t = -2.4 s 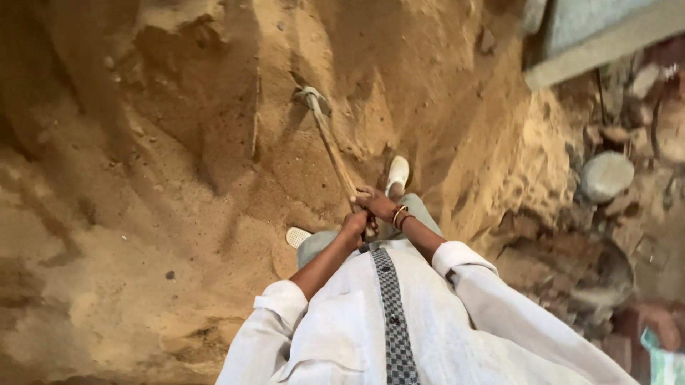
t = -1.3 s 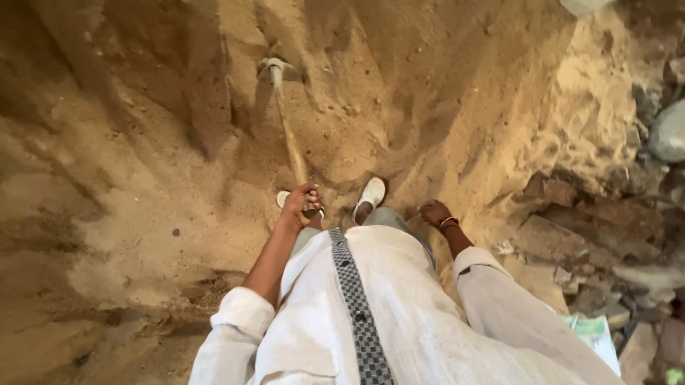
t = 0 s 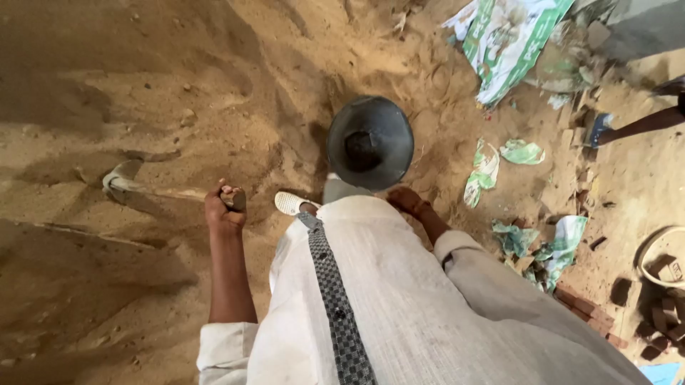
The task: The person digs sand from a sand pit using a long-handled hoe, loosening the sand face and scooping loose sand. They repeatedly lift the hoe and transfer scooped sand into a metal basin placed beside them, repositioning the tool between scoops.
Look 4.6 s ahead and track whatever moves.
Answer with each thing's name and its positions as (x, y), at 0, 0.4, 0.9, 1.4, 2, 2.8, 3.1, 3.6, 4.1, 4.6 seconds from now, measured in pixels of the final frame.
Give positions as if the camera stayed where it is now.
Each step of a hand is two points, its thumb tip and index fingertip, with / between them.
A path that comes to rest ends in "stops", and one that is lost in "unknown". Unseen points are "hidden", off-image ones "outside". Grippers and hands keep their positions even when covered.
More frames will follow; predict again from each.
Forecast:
long-handled hoe: (161, 190) (184, 205) (182, 195) (237, 176) (265, 154) (253, 160) (251, 174) (268, 167) (286, 170) (288, 162)
left hand: (221, 180)/(221, 183) (233, 194)/(232, 197) (222, 204)/(223, 211) (277, 197)/(281, 204) (306, 174)/(306, 185) (292, 181)/(293, 192) (289, 191)/(289, 202) (301, 190)/(300, 199) (326, 188)/(325, 188) (335, 173)/(336, 172)
right hand: (386, 195)/(392, 200) (397, 144)/(397, 139) (438, 131)/(436, 135) (450, 88)/(448, 88) (444, 121)/(444, 122) (455, 138)/(455, 137) (459, 137)/(459, 142) (481, 136)/(481, 141) (496, 71)/(493, 73) (482, 76)/(478, 78)

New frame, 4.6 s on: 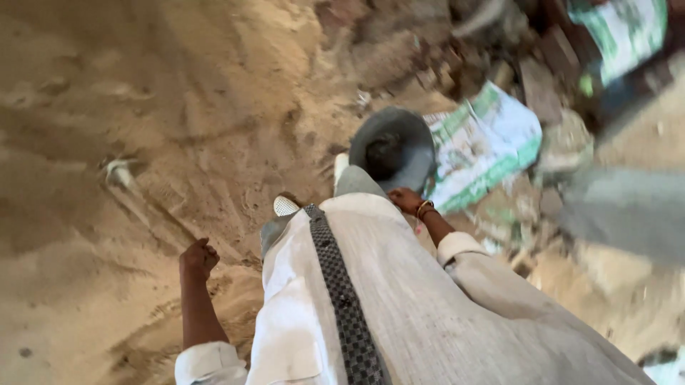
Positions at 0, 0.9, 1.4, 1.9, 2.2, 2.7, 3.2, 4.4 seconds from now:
long-handled hoe: (150, 209) (146, 186) (179, 179) (145, 183) (181, 178) (306, 201) (362, 197) (117, 104)
left hand: (203, 238)/(209, 236) (207, 201)/(208, 206) (242, 200)/(243, 203) (167, 182)/(174, 186) (210, 188)/(209, 193) (236, 278)/(239, 274) (262, 262)/(266, 244) (195, 253)/(195, 251)
right hand: (391, 196)/(389, 195) (381, 94)/(383, 100) (304, 113)/(307, 116) (278, 187)/(281, 182) (270, 179)/(270, 178) (349, 147)/(340, 156) (401, 158)/(400, 171) (57, 48)/(80, 59)

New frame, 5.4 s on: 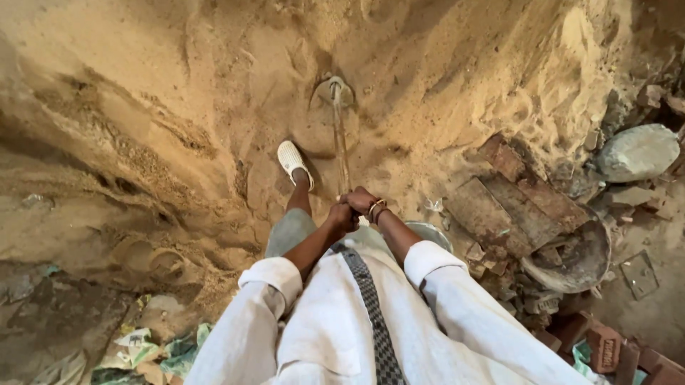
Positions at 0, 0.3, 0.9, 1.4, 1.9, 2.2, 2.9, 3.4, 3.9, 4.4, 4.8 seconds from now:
long-handled hoe: (339, 137) (340, 144) (351, 129) (390, 225) (375, 251) (326, 202) (248, 165) outside (201, 72) (179, 44) (266, 120)
left hand: (356, 202)/(355, 208) (362, 208)/(362, 215) (336, 184)/(344, 209) (394, 201)/(393, 205) (377, 232)/(379, 234) (330, 175)/(328, 178) (243, 136)/(246, 143) outside (265, 132)/(267, 143) (230, 78)/(239, 85) (287, 105)/(290, 110)
right hand: (339, 198)/(345, 206) (345, 199)/(348, 207) (358, 171)/(359, 178) (414, 372)/(418, 362) outside (376, 342)/(387, 333) (345, 262)/(353, 249) (202, 68)/(218, 49) (229, 144)/(233, 139) (215, 94)/(220, 105) (279, 226)/(287, 223)

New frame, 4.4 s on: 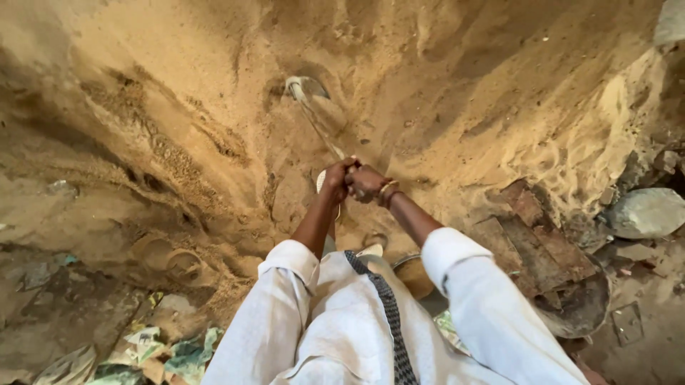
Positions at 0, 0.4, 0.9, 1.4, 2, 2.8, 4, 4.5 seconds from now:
long-handled hoe: (319, 126) (392, 209) (412, 319) (373, 267) (322, 161) (330, 150) (405, 270) (411, 204)
left hand: (356, 159)/(362, 166) (394, 183)/(395, 187) (407, 291)/(406, 296) (369, 241)/(366, 245) (333, 150)/(330, 153) (363, 219)/(361, 231) (413, 258)/(406, 265) (407, 206)/(407, 208)
right hand: (346, 178)/(350, 188) (426, 336)/(422, 325) outside outside (379, 287)/(387, 274) (355, 226)/(360, 227) outside (402, 352)/(414, 332)

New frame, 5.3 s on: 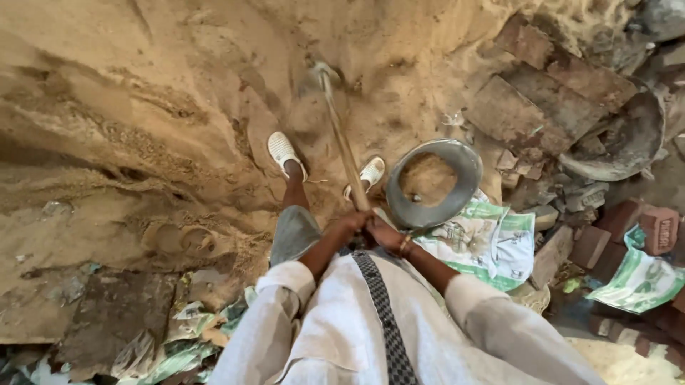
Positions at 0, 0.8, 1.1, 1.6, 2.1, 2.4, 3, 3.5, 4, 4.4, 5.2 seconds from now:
long-handled hoe: (342, 139) (366, 125) (398, 194) (368, 170) (268, 160) (236, 175) (175, 121) outside outside outside outside
left hand: (374, 209)/(375, 214) (386, 145)/(389, 153) (404, 156)/(399, 163) (361, 133)/(358, 133) (235, 130)/(235, 135) (208, 154)/(210, 158) (152, 106)/(154, 110) outside unknown
right hand: (362, 216)/(358, 218) (387, 190)/(387, 193) (428, 346)/(436, 329) (420, 314)/(428, 299) (405, 219)/(408, 204) (363, 166)/(362, 146) (282, 122)/(290, 99) (299, 60)/(313, 40) outside outside outside/(241, 5)

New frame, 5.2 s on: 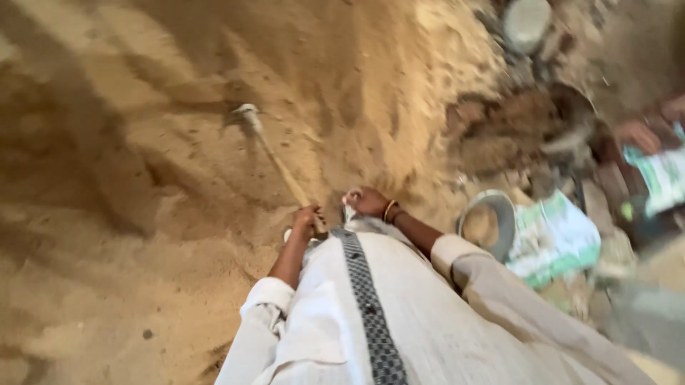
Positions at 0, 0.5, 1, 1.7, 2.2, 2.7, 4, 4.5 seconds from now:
long-handled hoe: (279, 166) (291, 159) (287, 159) (224, 181) (213, 160) (253, 151) outside (242, 53)
left hand: (317, 205)/(319, 207) (325, 205)/(326, 210) (332, 207)/(331, 212) (225, 247)/(222, 245) (207, 236)/(209, 234) (247, 235)/(248, 238) (262, 42)/(263, 48) (292, 99)/(295, 104)
right hand: (344, 201)/(348, 203) (383, 170)/(385, 176) (398, 134)/(401, 138) (276, 139)/(287, 141) (244, 139)/(253, 142) (258, 143)/(262, 145) (235, 37)/(243, 40) (270, 94)/(282, 96)

